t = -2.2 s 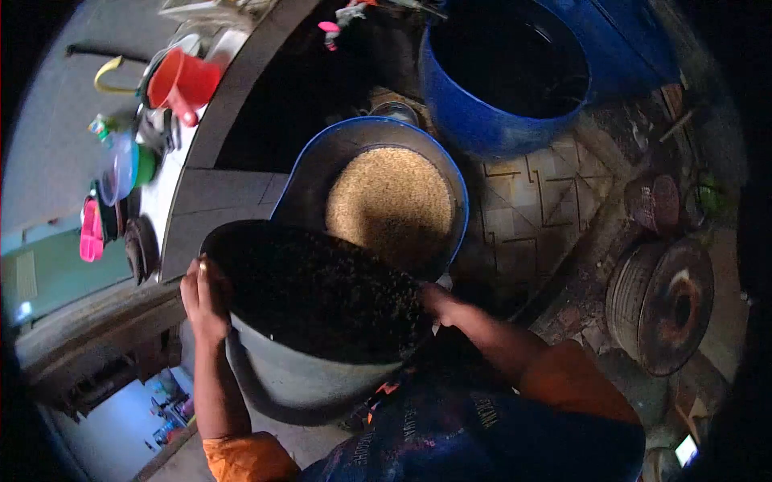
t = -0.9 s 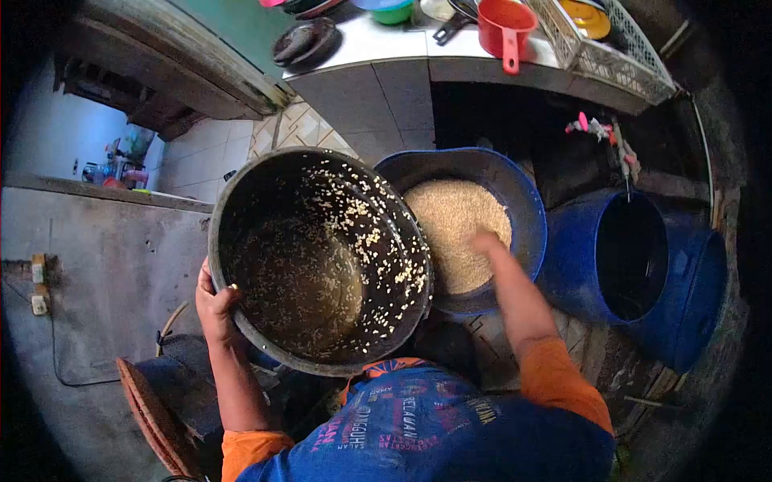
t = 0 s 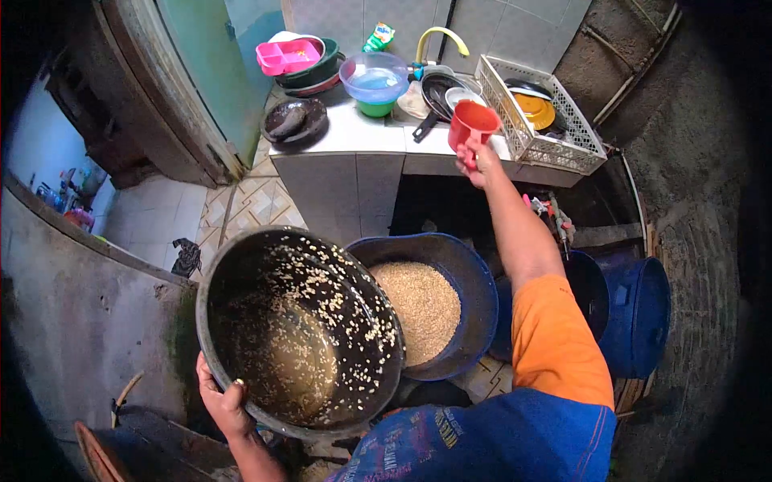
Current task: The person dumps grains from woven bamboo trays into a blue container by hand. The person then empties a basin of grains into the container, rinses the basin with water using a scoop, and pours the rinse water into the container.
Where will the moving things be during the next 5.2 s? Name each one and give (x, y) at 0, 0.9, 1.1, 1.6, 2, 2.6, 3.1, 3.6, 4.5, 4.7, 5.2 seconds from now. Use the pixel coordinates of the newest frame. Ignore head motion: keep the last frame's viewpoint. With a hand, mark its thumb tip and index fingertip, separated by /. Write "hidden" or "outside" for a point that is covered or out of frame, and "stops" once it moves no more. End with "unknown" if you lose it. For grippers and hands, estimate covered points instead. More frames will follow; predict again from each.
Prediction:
dark gray plastic basin: (302, 333) (330, 346) (332, 350) (304, 363) (286, 355) (290, 362) (302, 360) (318, 353) (320, 358) (319, 361) (312, 374)
red plastic water scoop: (473, 127) (569, 358) (563, 350) (554, 337) (280, 321) (320, 358) (343, 391) (400, 303) (535, 361) (554, 359) (404, 368)
left hand: (237, 381)/(216, 347) (249, 380)/(225, 347) (253, 386)/(230, 349) (218, 389)/(205, 372) (211, 373)/(199, 355) (222, 383)/(208, 362) (228, 377)/(218, 359) (242, 370)/(230, 347) (230, 379)/(215, 342) (231, 378)/(219, 346) (240, 386)/(222, 346)
right hand: (470, 132)/(466, 138) (559, 365)/(560, 362) (565, 351)/(565, 355) (559, 367)/(556, 360) (321, 366)/(319, 351) (364, 383)/(367, 372) (396, 395)/(392, 384) (467, 355)/(455, 344) (538, 361)/(536, 364) (565, 373)/(561, 373) (456, 390)/(458, 389)

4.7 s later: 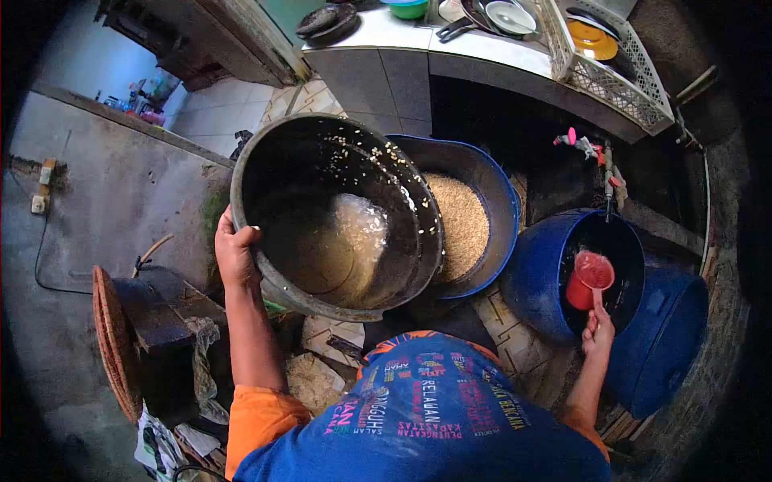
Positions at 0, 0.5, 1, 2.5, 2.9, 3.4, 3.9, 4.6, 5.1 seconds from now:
dark gray plastic basin: (337, 217) (324, 222) (313, 224) (326, 225) (329, 220) (347, 210) (340, 195) (334, 131) (377, 147)
red plastic water scoop: (590, 280) (413, 223) (356, 197) (306, 200) (479, 183) (465, 257) (427, 269) (367, 261) (423, 254)
left hand: (252, 227)/(247, 201) (257, 232)/(248, 197) (257, 237)/(243, 207) (262, 242)/(251, 212) (265, 239)/(254, 209) (283, 220)/(272, 185) (347, 180)/(336, 159) (488, 166)/(489, 135) (299, 130)/(286, 93)
right hand: (600, 300)/(596, 301) (463, 256)/(469, 260) (387, 211)/(393, 229) (359, 243)/(359, 235) (472, 242)/(477, 229) (436, 272)/(444, 270) (399, 282)/(401, 278) (340, 269)/(334, 272) (396, 264)/(394, 271)

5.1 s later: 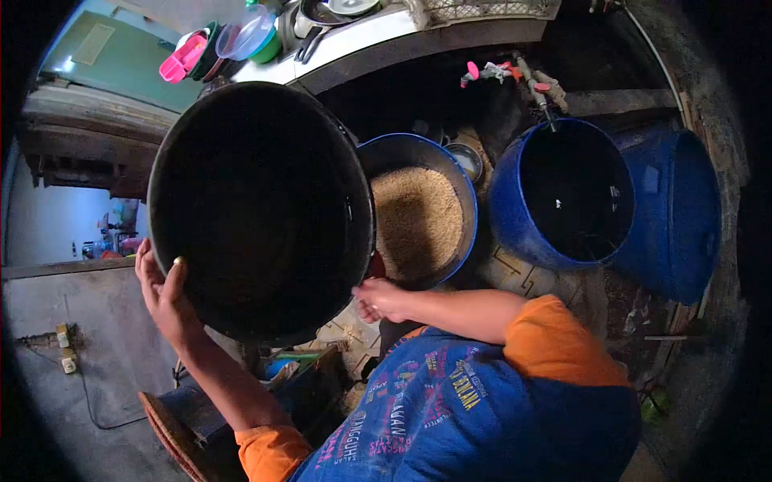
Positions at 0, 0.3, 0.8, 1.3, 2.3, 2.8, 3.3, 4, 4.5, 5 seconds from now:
dark gray plastic basin: (262, 213) (284, 228) (276, 238) (274, 242) (281, 245) (283, 238) (282, 238) (296, 227) (287, 226) (260, 270)
red plastic water scoop: (375, 266) (432, 238) (584, 198) (567, 204) (392, 164) (391, 200) (308, 183) (315, 211) (355, 45) (239, 80)
left hand: (176, 260)/(158, 238) (185, 287)/(176, 273) (197, 302)/(187, 291) (207, 300)/(197, 291) (232, 283)/(218, 267) (229, 280)/(216, 268) (232, 278)/(219, 265) (242, 265)/(228, 253) (230, 279)/(216, 266) (217, 326)/(209, 320)
right hand: (353, 288)/(357, 293) (462, 268)/(453, 265) (579, 225)/(580, 221) (589, 223)/(583, 219) (451, 187)/(448, 186) (450, 211)/(453, 205) (357, 207)/(363, 204) (408, 256)/(397, 243) (425, 90)/(416, 90) (288, 74)/(288, 78)

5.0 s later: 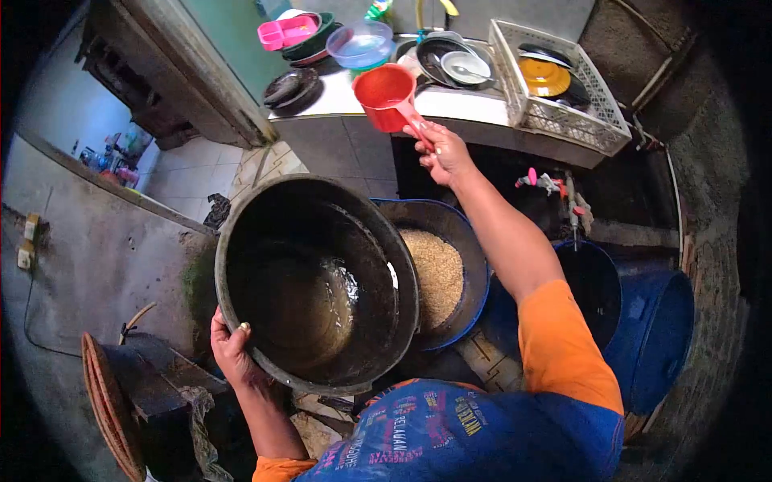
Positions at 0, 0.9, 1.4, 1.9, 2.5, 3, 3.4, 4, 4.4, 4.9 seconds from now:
dark gray plastic basin: (317, 284) (287, 282) (302, 270) (311, 240) (358, 231) (362, 228) (304, 259) (320, 310) (297, 339) (235, 324)
red plastic water scoop: (387, 98) (476, 96) stops
left hand: (244, 323)/(235, 312) (217, 324)/(208, 306) (228, 304)/(219, 286) (315, 311)/(301, 302) (395, 356)/(392, 356) (379, 378)/(377, 374) (211, 319)/(203, 307) (246, 364)/(239, 348) (247, 392)/(244, 381) (293, 429)/(304, 425)
right hand: (421, 117)/(414, 119) (487, 107)/(480, 106) (500, 162)/(485, 164) (421, 255)/(408, 257) (405, 252)/(392, 255) (408, 241)/(393, 244) (438, 222)/(417, 228) (420, 262)/(402, 221) (372, 286)/(352, 262) (264, 290)/(257, 276)

